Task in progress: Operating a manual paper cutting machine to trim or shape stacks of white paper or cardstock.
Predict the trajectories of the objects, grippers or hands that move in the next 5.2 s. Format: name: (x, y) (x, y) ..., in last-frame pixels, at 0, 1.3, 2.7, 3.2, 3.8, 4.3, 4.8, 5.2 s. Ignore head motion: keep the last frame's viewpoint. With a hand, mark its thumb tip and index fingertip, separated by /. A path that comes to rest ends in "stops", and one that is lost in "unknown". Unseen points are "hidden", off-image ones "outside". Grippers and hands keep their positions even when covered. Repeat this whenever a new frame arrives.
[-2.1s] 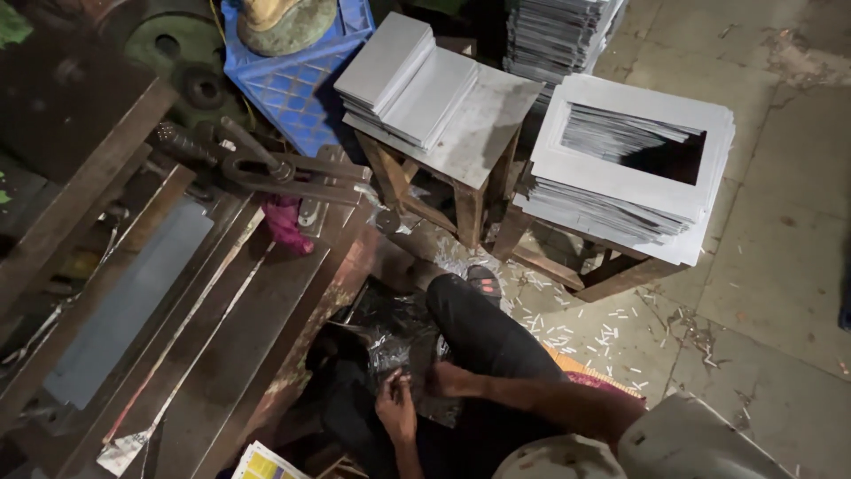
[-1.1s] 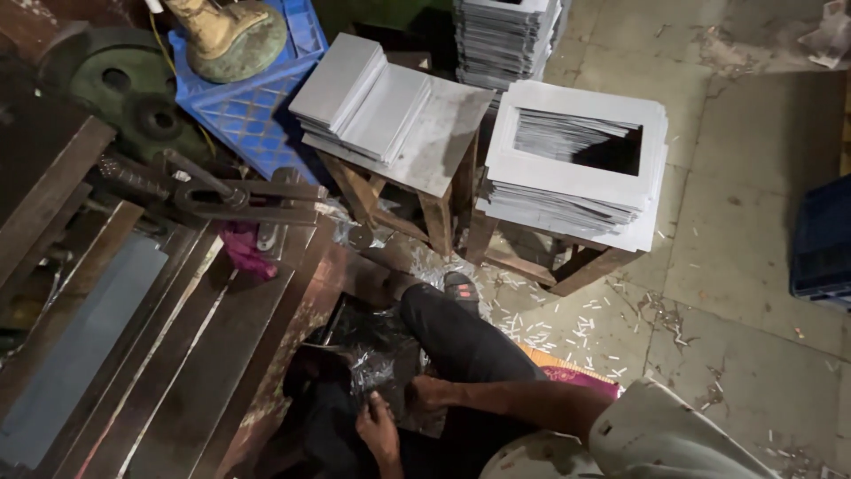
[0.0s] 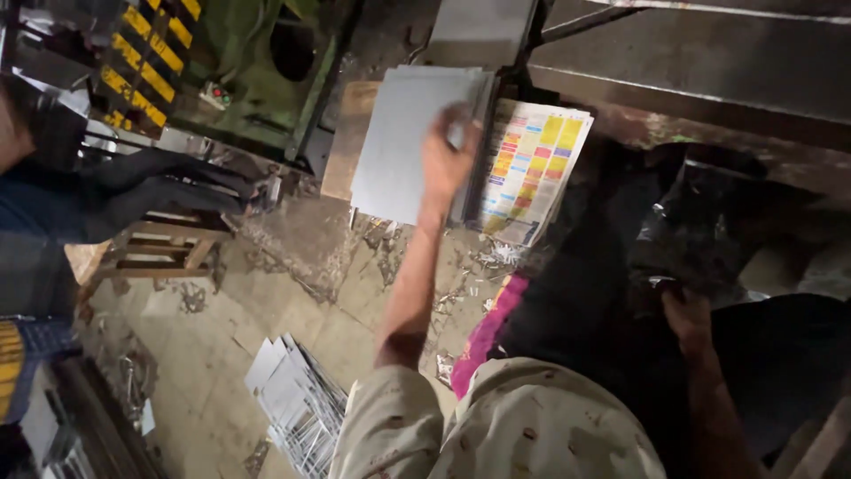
grey sheet with notched corners: (415, 144) (570, 197) hidden (642, 241) (687, 145) outside outside outside
left hand: (475, 122)/(461, 103) (512, 240)/(513, 216) unknown
right hand: (664, 295)/(661, 301) outside outside outside (696, 290)/(701, 283) (696, 283)/(697, 281) (699, 285)/(708, 280) (716, 310)/(716, 283)

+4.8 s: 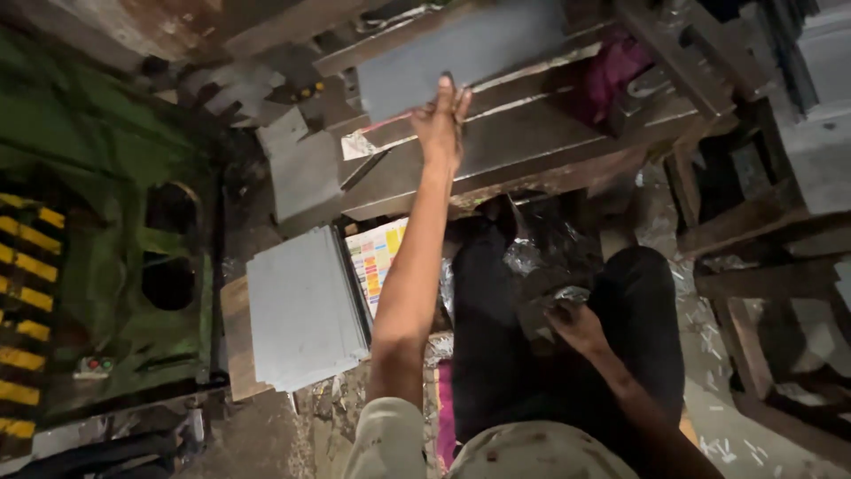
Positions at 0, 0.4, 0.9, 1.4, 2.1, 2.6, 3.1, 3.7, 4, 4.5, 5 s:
grey sheet with notched corners: (459, 64) (474, 59) (474, 59) (474, 59) (474, 59) (474, 59) hidden hidden hidden (470, 28) (550, 143)
grey sheet with notched corners: (303, 309) (303, 309) (303, 309) (303, 309) (303, 309) (303, 309) (260, 327) (288, 300) (161, 293) (415, 279) (409, 252)
left hand: (446, 79)/(455, 86) (460, 63)/(468, 62) (516, 291)/(510, 289) (517, 292)/(516, 296) (514, 296)/(518, 310) (531, 309)/(532, 304) (316, 281)/(256, 283) (307, 311)/(289, 298) (172, 358)/(164, 351) (380, 340)/(373, 319) (408, 309)/(400, 284)
right hand: (547, 313)/(551, 305) (558, 331)/(548, 311) (536, 334)/(544, 322) (526, 334)/(526, 332) (520, 336)/(520, 333) (539, 335)/(534, 325) (519, 332)/(515, 325) (532, 309)/(535, 293) (522, 242)/(511, 231) (472, 25)/(453, 64) (552, 240)/(558, 205)

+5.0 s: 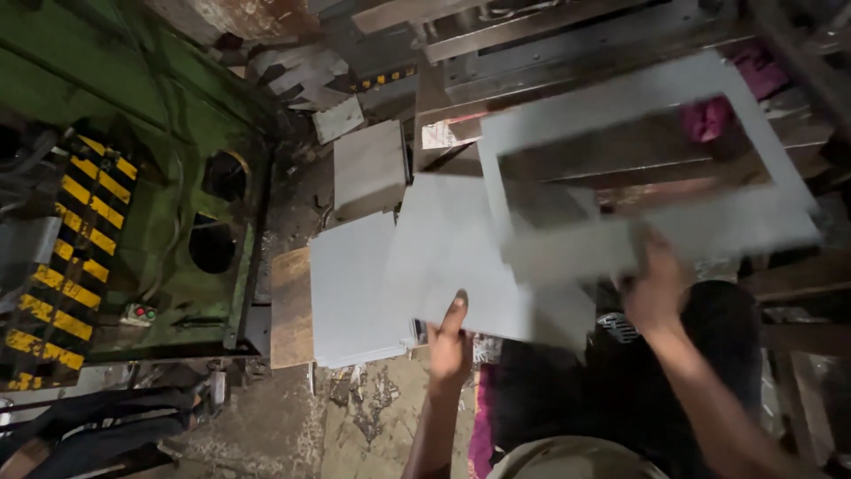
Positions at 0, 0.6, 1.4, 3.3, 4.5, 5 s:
grey sheet with notched corners: (645, 166) (723, 306) outside hidden hidden hidden
grey sheet with notched corners: (472, 263) (545, 66) (563, 41) hidden (660, 210) (772, 316)
grey sheet with notched corners: (352, 293) (352, 293) (352, 293) (302, 273) (488, 223) (564, 70)
left hand: (465, 322)/(459, 296) (527, 103)/(525, 111) (595, 259)/(599, 262) (283, 304)/(274, 307) (481, 294)/(481, 276) (537, 110)/(533, 119)
right hand: (629, 269)/(641, 232) (730, 405)/(725, 390) outside (637, 320)/(623, 303) (672, 303)/(674, 286) (730, 417)/(765, 412)

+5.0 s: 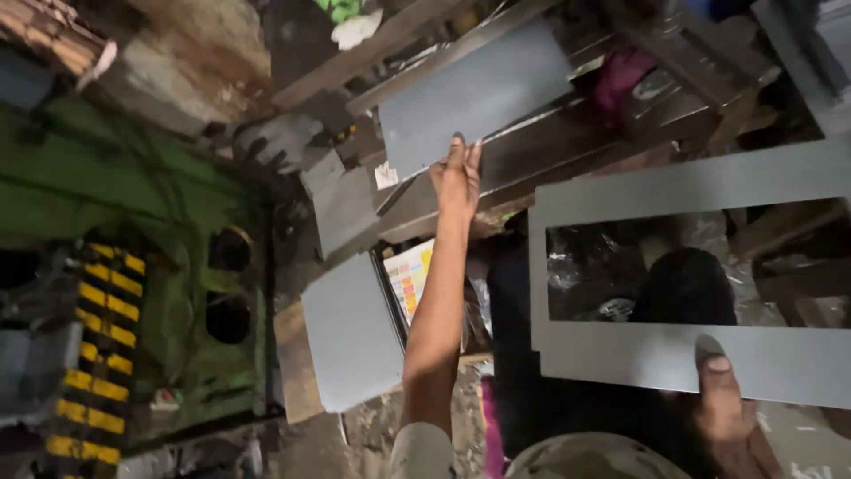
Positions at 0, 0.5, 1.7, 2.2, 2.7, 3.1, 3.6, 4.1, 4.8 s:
grey sheet with notched corners: (698, 269) (694, 275) outside hidden hidden hidden hidden hidden hidden
grey sheet with notched corners: (472, 100) (462, 82) (463, 89) hidden hidden hidden hidden (464, 62) (485, 84)
grey sheet with notched corners: (352, 333) (352, 333) (352, 333) (352, 333) (326, 338) (348, 339) (348, 302) (412, 265) (438, 275)
left hand: (453, 140)/(453, 147) (450, 102)/(462, 112) (568, 319)/(571, 313) (535, 318)/(539, 307) (371, 305)/(317, 322) (377, 335)/(352, 326) (324, 365)/(326, 359) (394, 317)/(394, 303) (426, 328)/(426, 314)
right hand: (692, 373)/(718, 360) (699, 368)/(699, 363) outside unknown

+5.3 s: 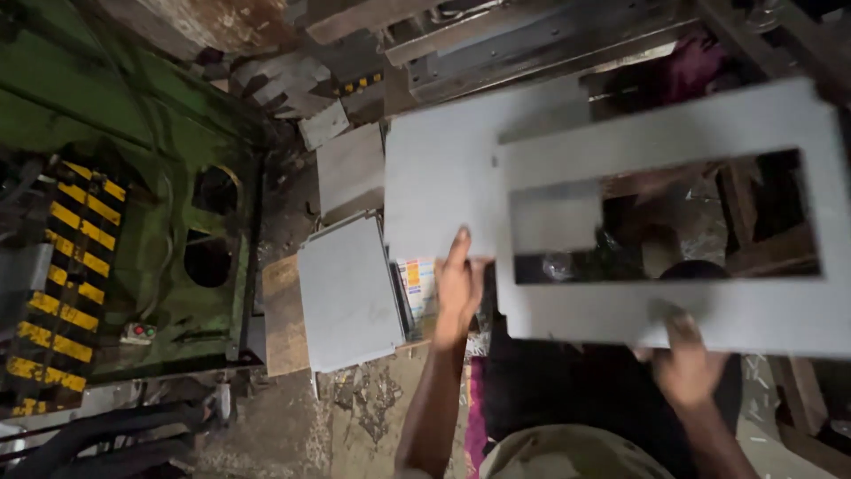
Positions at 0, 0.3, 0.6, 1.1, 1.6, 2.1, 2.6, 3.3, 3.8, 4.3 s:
grey sheet with notched corners: (665, 220) (721, 278) (698, 293) (850, 343) outside hidden hidden hidden hidden hidden
grey sheet with notched corners: (472, 173) (516, 77) (511, 45) (532, 55) (532, 55) (532, 55) (532, 55) (532, 55) (545, 72) (761, 262)
grey sheet with notched corners: (348, 293) (348, 293) (348, 293) (348, 293) (348, 293) (348, 293) (378, 287) (461, 281) (466, 278) (531, 134)
left hand: (461, 242)/(477, 246) (497, 134)/(503, 124) (502, 59)/(511, 66) (578, 212)/(585, 212) (577, 304)/(582, 299) (399, 244)/(382, 236) (414, 288)/(392, 270) (425, 344)/(424, 327) (456, 344)/(452, 319) (514, 221)/(511, 199)
right hand: (665, 330)/(663, 318) (731, 368)/(694, 371) (720, 381)/(716, 381) (782, 430)/(824, 426) outside (691, 349)/(659, 338) (638, 336)/(638, 325) (565, 74)/(548, 100) (551, 120)/(564, 123) (735, 360)/(782, 351)

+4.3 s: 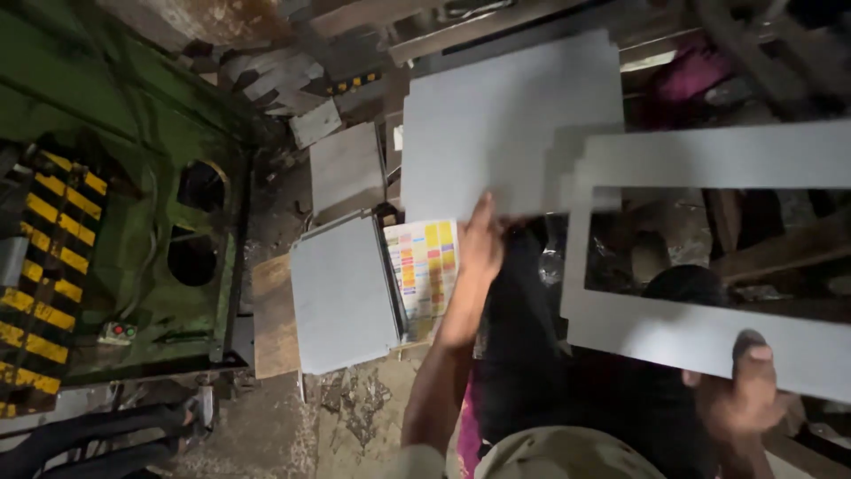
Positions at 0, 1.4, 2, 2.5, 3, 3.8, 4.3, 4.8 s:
grey sheet with notched corners: (725, 253) outside outside hidden hidden hidden hidden hidden
grey sheet with notched corners: (512, 130) (521, 67) (521, 67) hidden hidden hidden hidden hidden
grey sheet with notched corners: (343, 295) (343, 295) (343, 295) (343, 295) (343, 295) (300, 299) (330, 316) (304, 250)
left hand: (495, 215)/(493, 194) (566, 314)/(567, 311) (568, 318)/(569, 313) (534, 313)/(533, 298) (358, 298)/(294, 299) (324, 292)/(280, 293) (366, 316)/(328, 302) (268, 303)/(277, 302)
right hand: (702, 349)/(745, 339) outside outside unknown

